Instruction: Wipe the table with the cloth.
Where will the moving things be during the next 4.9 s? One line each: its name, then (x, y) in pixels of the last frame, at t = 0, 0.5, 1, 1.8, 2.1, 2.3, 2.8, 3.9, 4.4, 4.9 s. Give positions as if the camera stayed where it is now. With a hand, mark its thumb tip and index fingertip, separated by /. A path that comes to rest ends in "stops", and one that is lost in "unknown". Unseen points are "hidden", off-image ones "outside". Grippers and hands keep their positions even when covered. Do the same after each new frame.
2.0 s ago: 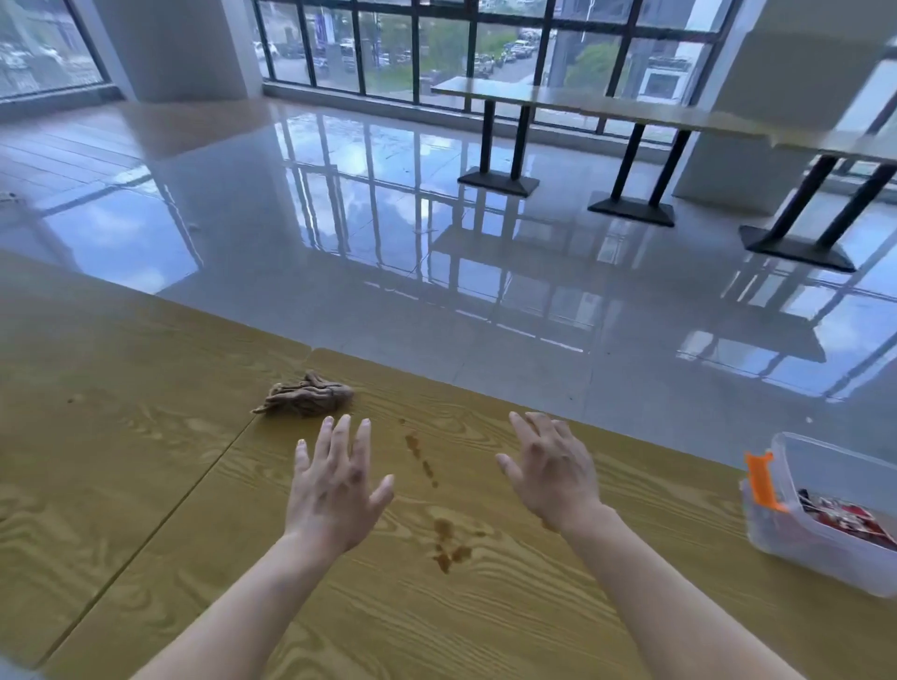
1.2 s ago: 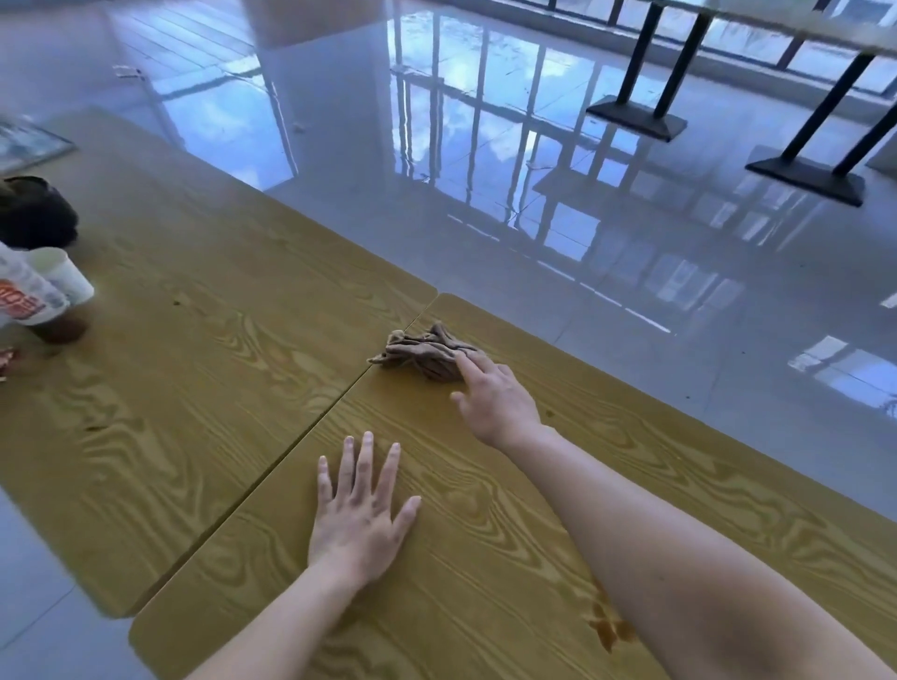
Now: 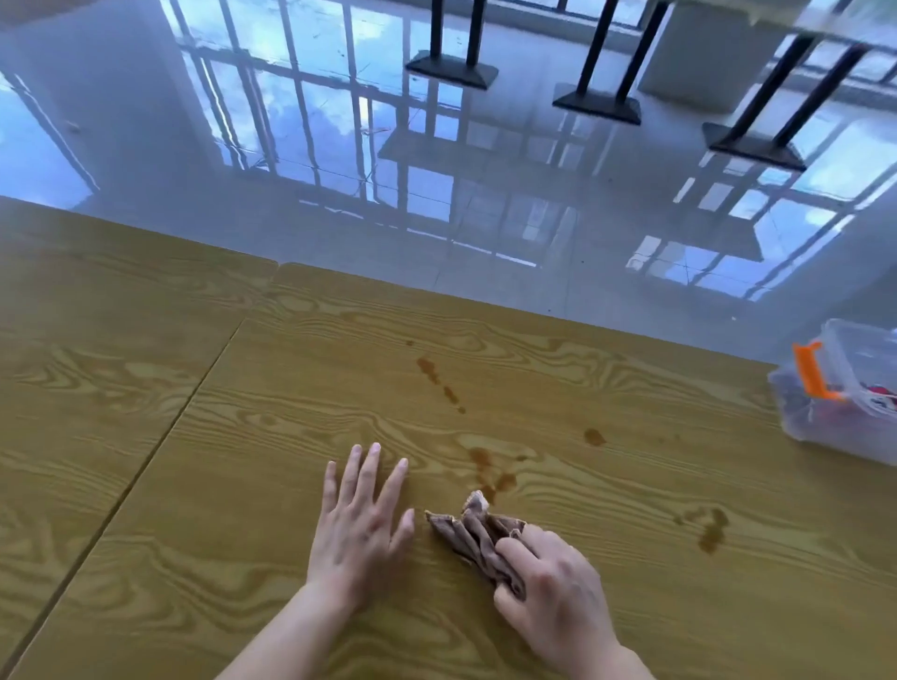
brown cloth: (481, 540) (631, 571) (709, 591) (694, 508) (691, 500) (652, 509) (689, 435) (623, 511) (586, 512) (552, 516)
left hand: (409, 516)/(399, 472) (480, 539)/(433, 477) (484, 534)/(436, 469) (477, 532)/(435, 471) stops
right hand: (505, 595)/(510, 575) (611, 624)/(611, 562) (712, 628)/(707, 578) (672, 530)/(669, 490) (678, 524)/(674, 484) (628, 542)/(621, 498) (665, 449)/(665, 422) (612, 551)/(600, 505) (579, 555)/(566, 511) (550, 561)/(535, 515)

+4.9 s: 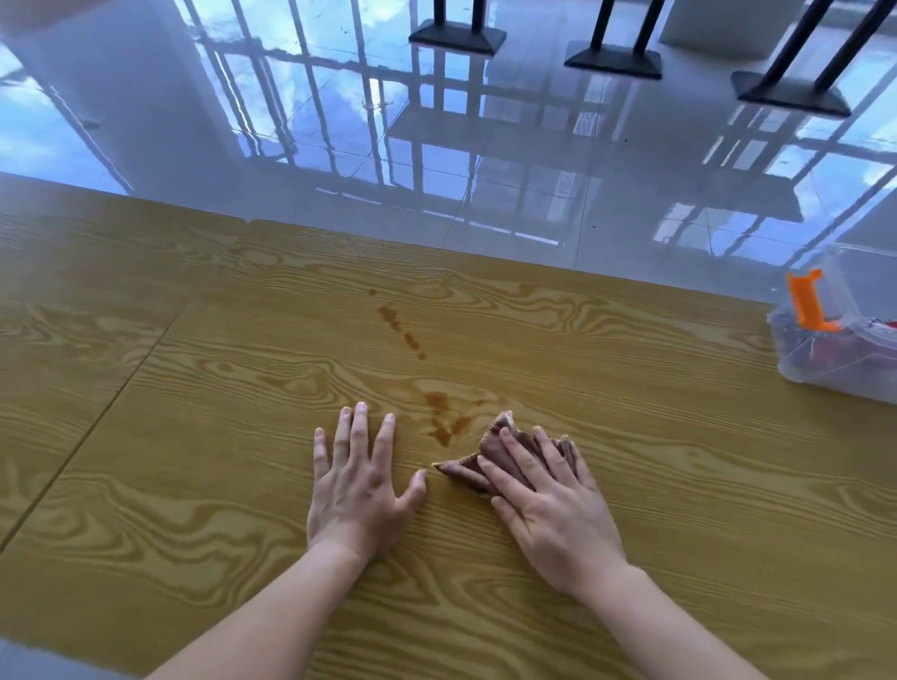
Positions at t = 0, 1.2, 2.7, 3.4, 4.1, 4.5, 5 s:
brown cloth: (505, 456) (492, 412) (394, 424) (514, 402) (412, 382) (457, 330) (452, 315)
left hand: (420, 471)/(386, 416) (354, 468)/(343, 409) (317, 457)/(324, 417) (332, 457)/(330, 414) (296, 418)/(292, 369) (286, 410)/(286, 369) (283, 408)/(281, 368)
right hand: (498, 499)/(487, 454) (462, 437)/(467, 399) (369, 462)/(365, 424) (493, 425)/(493, 388) (392, 414)/(394, 378) (428, 340)/(439, 317) (427, 326)/(435, 303)

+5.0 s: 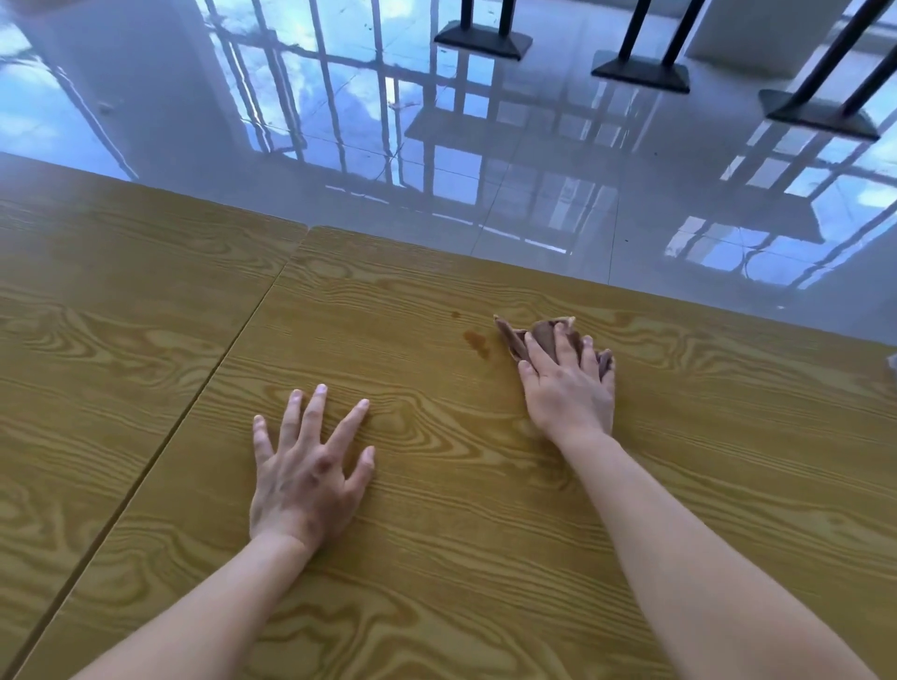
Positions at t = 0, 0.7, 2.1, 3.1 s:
brown cloth: (552, 348) (468, 415) (422, 311) (415, 340)
left hand: (370, 450)/(362, 401) (370, 453)/(362, 405) (368, 454)/(355, 405) (322, 443)/(324, 389)
right hand: (526, 359)/(529, 331) (458, 457)/(447, 416) (402, 335)/(396, 307) (394, 356)/(393, 327)

